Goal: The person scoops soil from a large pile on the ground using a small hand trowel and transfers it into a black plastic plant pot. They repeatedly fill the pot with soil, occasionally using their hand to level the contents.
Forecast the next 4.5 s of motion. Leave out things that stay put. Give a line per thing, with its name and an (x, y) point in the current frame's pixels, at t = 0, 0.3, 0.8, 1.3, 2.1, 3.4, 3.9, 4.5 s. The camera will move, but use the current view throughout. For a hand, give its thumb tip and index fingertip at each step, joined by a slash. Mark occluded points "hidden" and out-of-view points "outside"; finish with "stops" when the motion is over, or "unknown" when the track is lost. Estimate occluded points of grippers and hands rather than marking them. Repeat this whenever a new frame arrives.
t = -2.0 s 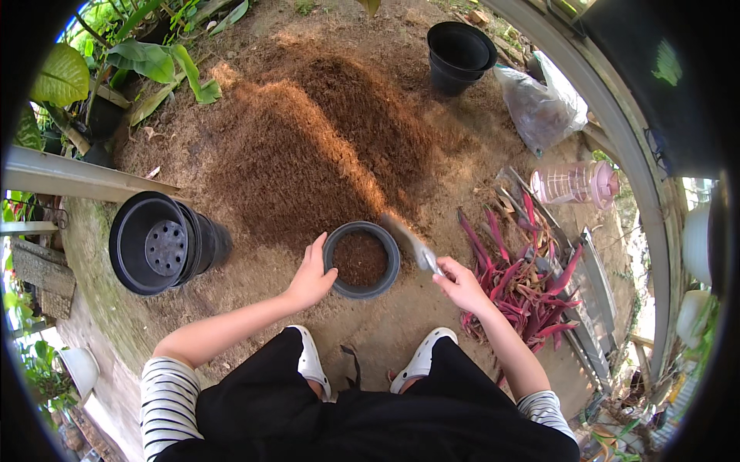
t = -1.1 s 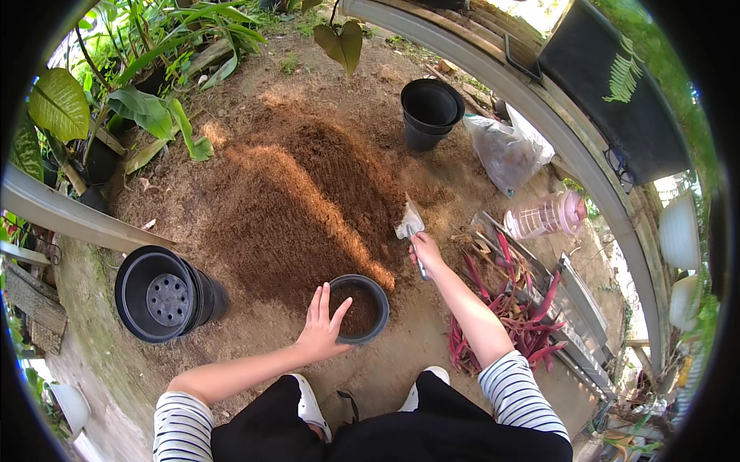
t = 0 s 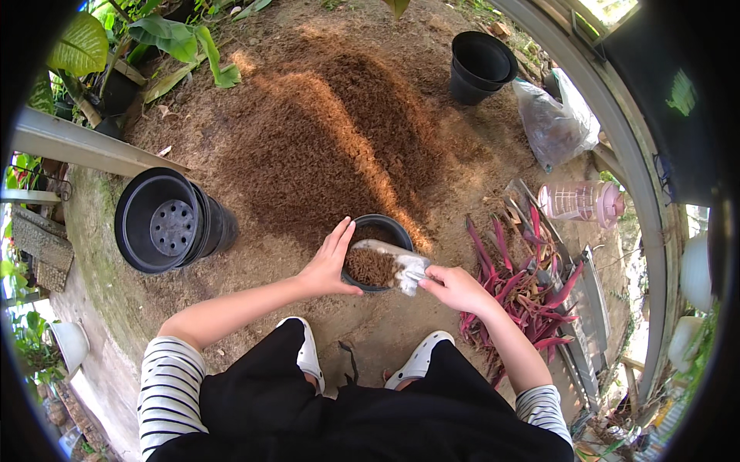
metal hand trowel: (404, 269) (412, 268) (422, 249) (426, 243) (421, 244) (435, 200) (423, 213) (426, 195)
small dark plastic plant pot: (376, 253) (376, 253) (376, 253) (376, 253) (376, 253) (367, 261) (365, 265) (362, 264)
right hand: (423, 283)/(430, 282) (431, 280)/(436, 278) (442, 270)/(453, 262) (438, 266)/(446, 254) (431, 269)/(440, 262) (457, 219)/(451, 202) (443, 220)/(433, 215) (440, 197)/(440, 199)

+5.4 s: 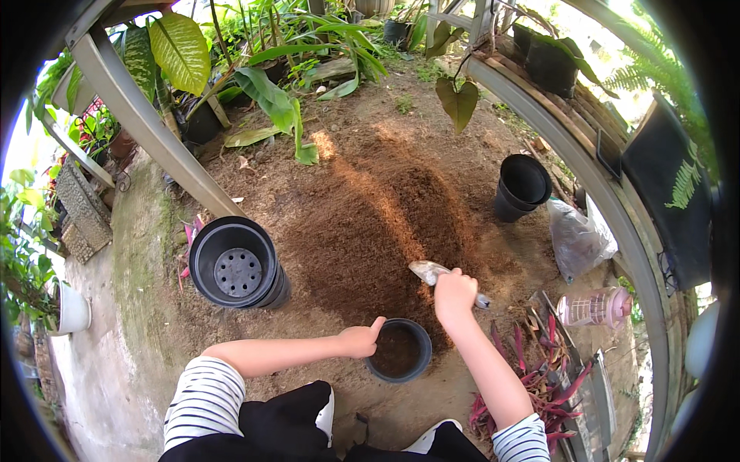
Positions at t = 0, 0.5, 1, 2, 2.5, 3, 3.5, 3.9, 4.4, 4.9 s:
metal hand trowel: (437, 276) (444, 300) (443, 285) (459, 346) (475, 353) (432, 376) (428, 375) (441, 368) (433, 366) (435, 356)
left hand: (372, 345)/(382, 318) (376, 345)/(387, 313) (376, 344)/(386, 317) (365, 342)/(377, 318) (375, 351)/(375, 333) (381, 329)/(381, 325) (387, 342)/(397, 316) (379, 372)/(403, 329) (376, 378)/(399, 323) (377, 377)/(399, 321)
right hand: (447, 285)/(449, 285) (458, 307)/(455, 303) (457, 295)/(453, 290) (460, 349)/(457, 363) (479, 359)/(478, 374) (441, 380)/(453, 391) (439, 379)/(453, 388) (451, 376)/(466, 385) (442, 374)/(458, 380) (448, 368)/(454, 354)

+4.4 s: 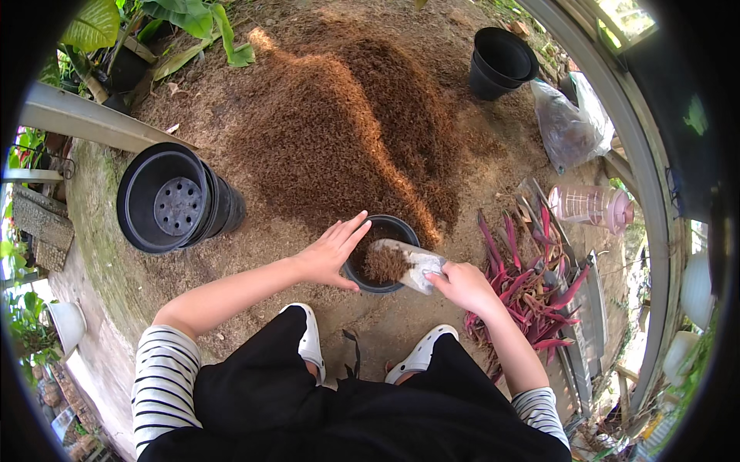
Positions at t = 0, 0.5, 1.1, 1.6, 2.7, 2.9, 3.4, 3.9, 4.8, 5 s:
metal hand trowel: (417, 268) (418, 256) (473, 233) (445, 236) (418, 285) (424, 279) (421, 272) (414, 281) (462, 239) (465, 242)
small dark plastic plant pot: (380, 254) (380, 254) (380, 254) (380, 254) (388, 261) (386, 265) (386, 265) (386, 265) (372, 275) (370, 280)
right hand: (428, 278)/(447, 282) (434, 271)/(440, 253) (475, 252)/(479, 252) (444, 242)/(440, 248) (435, 302)/(423, 281) (444, 296)/(431, 275) (437, 287)/(425, 268) (445, 289)/(423, 278) (475, 263)/(470, 238) (477, 264)/(472, 240)

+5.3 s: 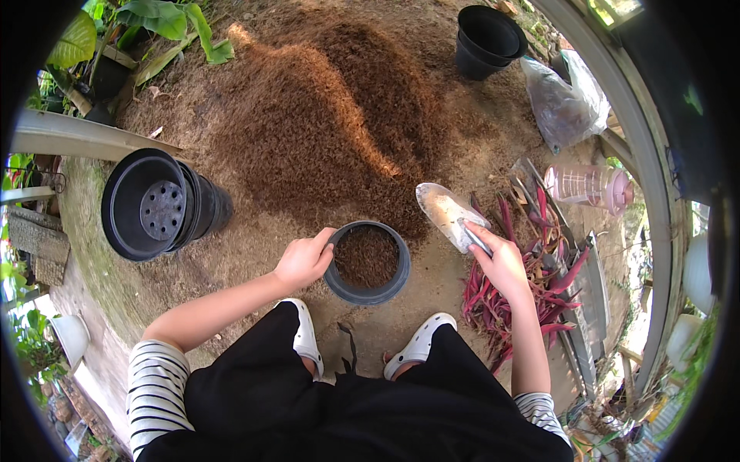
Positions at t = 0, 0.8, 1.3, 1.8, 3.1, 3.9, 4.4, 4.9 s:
metal hand trowel: (460, 224) (421, 230) (447, 226) (421, 256) (401, 273) (403, 271) (410, 260) (418, 246)
small dark plastic plant pot: (367, 262) (369, 254) stops
left hand: (332, 248)/(335, 234) (334, 251)/(337, 230) (335, 254)/(336, 235) (335, 254)/(336, 234) (368, 248)/(370, 245) (349, 232)/(354, 224) (324, 213)/(323, 190) (339, 232)/(344, 215)
right hand: (473, 247)/(469, 224) (428, 244)/(436, 228) (454, 244)/(464, 229) (437, 271)/(445, 250) (420, 283)/(424, 259) (420, 282)/(425, 257) (428, 271)/(435, 246) (435, 258)/(444, 235)

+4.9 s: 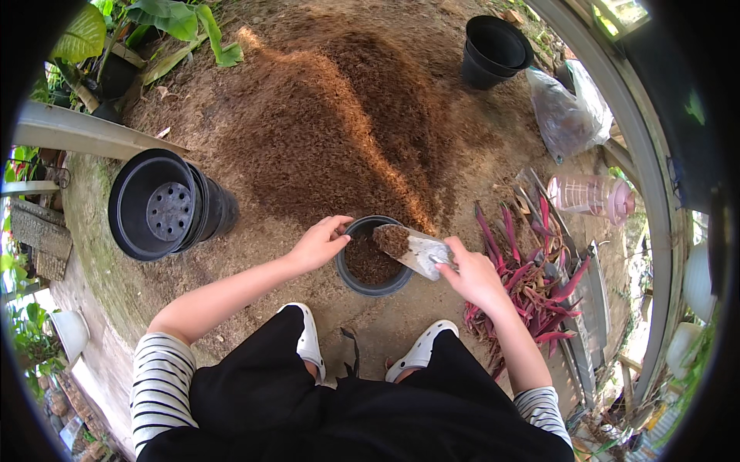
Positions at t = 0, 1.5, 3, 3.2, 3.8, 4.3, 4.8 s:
metal hand trowel: (423, 254) (469, 230) (446, 242) (423, 267) (407, 267) (395, 274) (416, 269)
left hand: (346, 238)/(351, 222) (344, 269)/(347, 230) (348, 271)/(338, 253) (355, 279)/(343, 258) stops
right hand: (440, 266)/(449, 243) (479, 242)/(492, 237) (457, 258)/(460, 252) (437, 280)/(444, 275) (421, 280)/(434, 276) (408, 284)/(424, 281) (433, 279)/(449, 270)

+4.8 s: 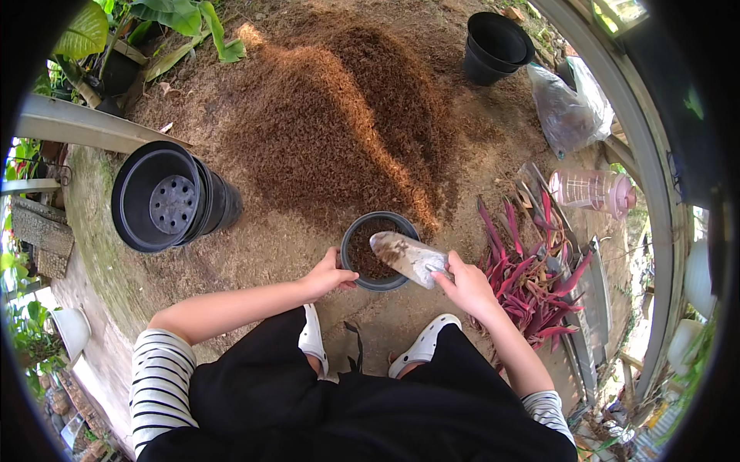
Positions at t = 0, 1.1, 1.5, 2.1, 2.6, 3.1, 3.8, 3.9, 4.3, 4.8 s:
metal hand trowel: (419, 262) (438, 225) (439, 244) (407, 255) (426, 259) (450, 253) (446, 252) (446, 252) (404, 254) (416, 264)
left hand: (356, 274)/(343, 250) (347, 254)/(345, 230) (347, 253)/(346, 234) stops
right hand: (436, 272)/(452, 263) (440, 234)/(443, 241) (448, 258)/(453, 261) (419, 266)/(432, 263) (439, 271)/(451, 268) (466, 263)/(483, 259) (463, 261)/(480, 258) (461, 261)/(477, 259) (421, 267)/(438, 259) (435, 272)/(446, 260)

